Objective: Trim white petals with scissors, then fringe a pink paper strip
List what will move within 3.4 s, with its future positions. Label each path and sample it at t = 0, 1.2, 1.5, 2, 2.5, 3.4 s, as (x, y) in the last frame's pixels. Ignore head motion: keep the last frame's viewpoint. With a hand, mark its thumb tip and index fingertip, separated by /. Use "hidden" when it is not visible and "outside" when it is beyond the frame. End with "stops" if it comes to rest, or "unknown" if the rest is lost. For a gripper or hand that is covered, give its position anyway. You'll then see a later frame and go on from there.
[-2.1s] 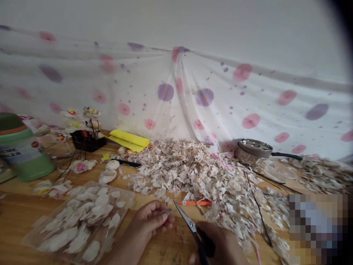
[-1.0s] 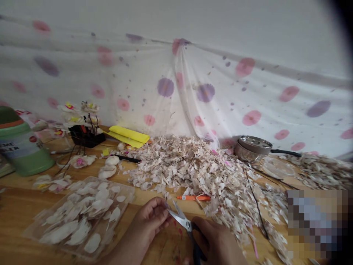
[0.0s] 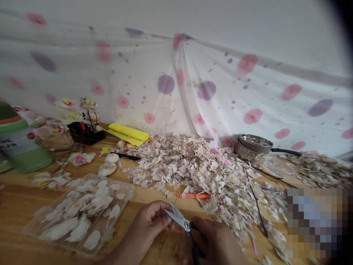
dark-handled scissors: (188, 227) (190, 228) (196, 221) (195, 221) (198, 238) (194, 242)
left hand: (178, 216)/(172, 214) (178, 214)/(173, 219) (174, 212)/(172, 216) (169, 208)/(172, 204) (165, 208)/(171, 192) (166, 208)/(173, 193)
right hand: (189, 254)/(189, 241) (200, 247)/(192, 245) (194, 244)/(197, 239) (197, 242)/(197, 233) (197, 254)/(195, 251) (193, 262)/(190, 246)

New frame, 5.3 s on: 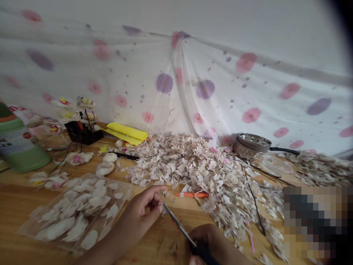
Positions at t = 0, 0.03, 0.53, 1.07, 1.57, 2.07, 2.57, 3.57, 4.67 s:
dark-handled scissors: (192, 243) (192, 243) (196, 222) (193, 232) (204, 222) (195, 227) (197, 216) (198, 225) (185, 229)
small translucent white petal: (164, 210) (164, 210) (165, 207) (177, 242) (180, 239) (180, 241) (180, 243) (165, 207) (170, 211)
left hand: (161, 203)/(167, 189) (161, 203)/(167, 189) (163, 205)/(166, 189) (180, 247)/(184, 221) (176, 230)/(179, 223) unknown
right hand: (189, 261)/(190, 261) (189, 261)/(190, 261) (181, 243)/(192, 234) (178, 250)/(182, 239) (187, 226)/(191, 216) (193, 241)/(195, 236) (196, 225)/(197, 216) (188, 245)/(195, 232) (185, 255)/(189, 242)

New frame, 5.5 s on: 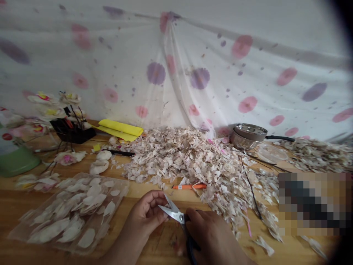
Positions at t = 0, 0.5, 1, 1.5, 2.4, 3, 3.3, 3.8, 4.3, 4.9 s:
dark-handled scissors: (183, 221) (183, 221) (183, 222) (184, 222) (187, 226) (193, 221) (192, 225) (193, 224) (192, 216) (184, 221)
small translucent white petal: (167, 206) (167, 207) (166, 206) (165, 207) (162, 213) (177, 236) (178, 237) (181, 238) (174, 223) (168, 210)
left hand: (170, 209)/(166, 198) (172, 208)/(168, 197) (170, 208)/(167, 197) (171, 208)/(168, 196) (168, 218)/(170, 198) (176, 241)/(180, 207) (178, 248)/(182, 208) (178, 235)/(175, 198) (176, 221)/(172, 195) (167, 207)/(161, 182)
right hand: (183, 245)/(188, 231) (182, 248)/(186, 233) (181, 250)/(188, 234) (185, 250)/(190, 236) (203, 247)/(196, 242) (188, 241)/(186, 226) (187, 248)/(187, 232) (191, 242)/(186, 230) (185, 235)/(187, 225) (181, 252)/(192, 239)

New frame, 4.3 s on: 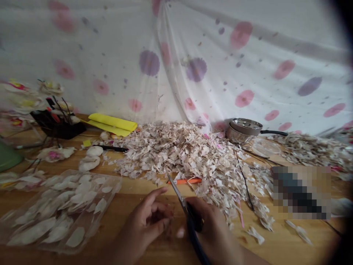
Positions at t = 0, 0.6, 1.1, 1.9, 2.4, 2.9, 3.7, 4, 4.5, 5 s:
dark-handled scissors: (186, 211) (178, 216) (178, 216) (179, 216) (180, 216) (181, 217) (184, 209) (182, 210) (180, 215) (181, 216)
small translucent white petal: (169, 218) (162, 205) (162, 205) (161, 203) (159, 204) (158, 208) (163, 207) (162, 204) (160, 206) (160, 206)
left hand: (170, 217)/(167, 190) (161, 203)/(155, 178) (161, 202)/(155, 177) (162, 201)/(156, 176) (161, 203)/(155, 172) (161, 209)/(155, 172) (161, 205)/(155, 172) (160, 203)/(155, 172) (159, 209)/(154, 171) (159, 209)/(152, 171)
right hand: (179, 230)/(181, 220) (175, 247)/(187, 234) (176, 250)/(186, 235) (177, 250)/(186, 235) (181, 252)/(190, 235) (192, 244)/(191, 234) (189, 234)/(191, 227) (188, 238)/(190, 226) (192, 238)/(186, 226) (192, 234)/(187, 224)

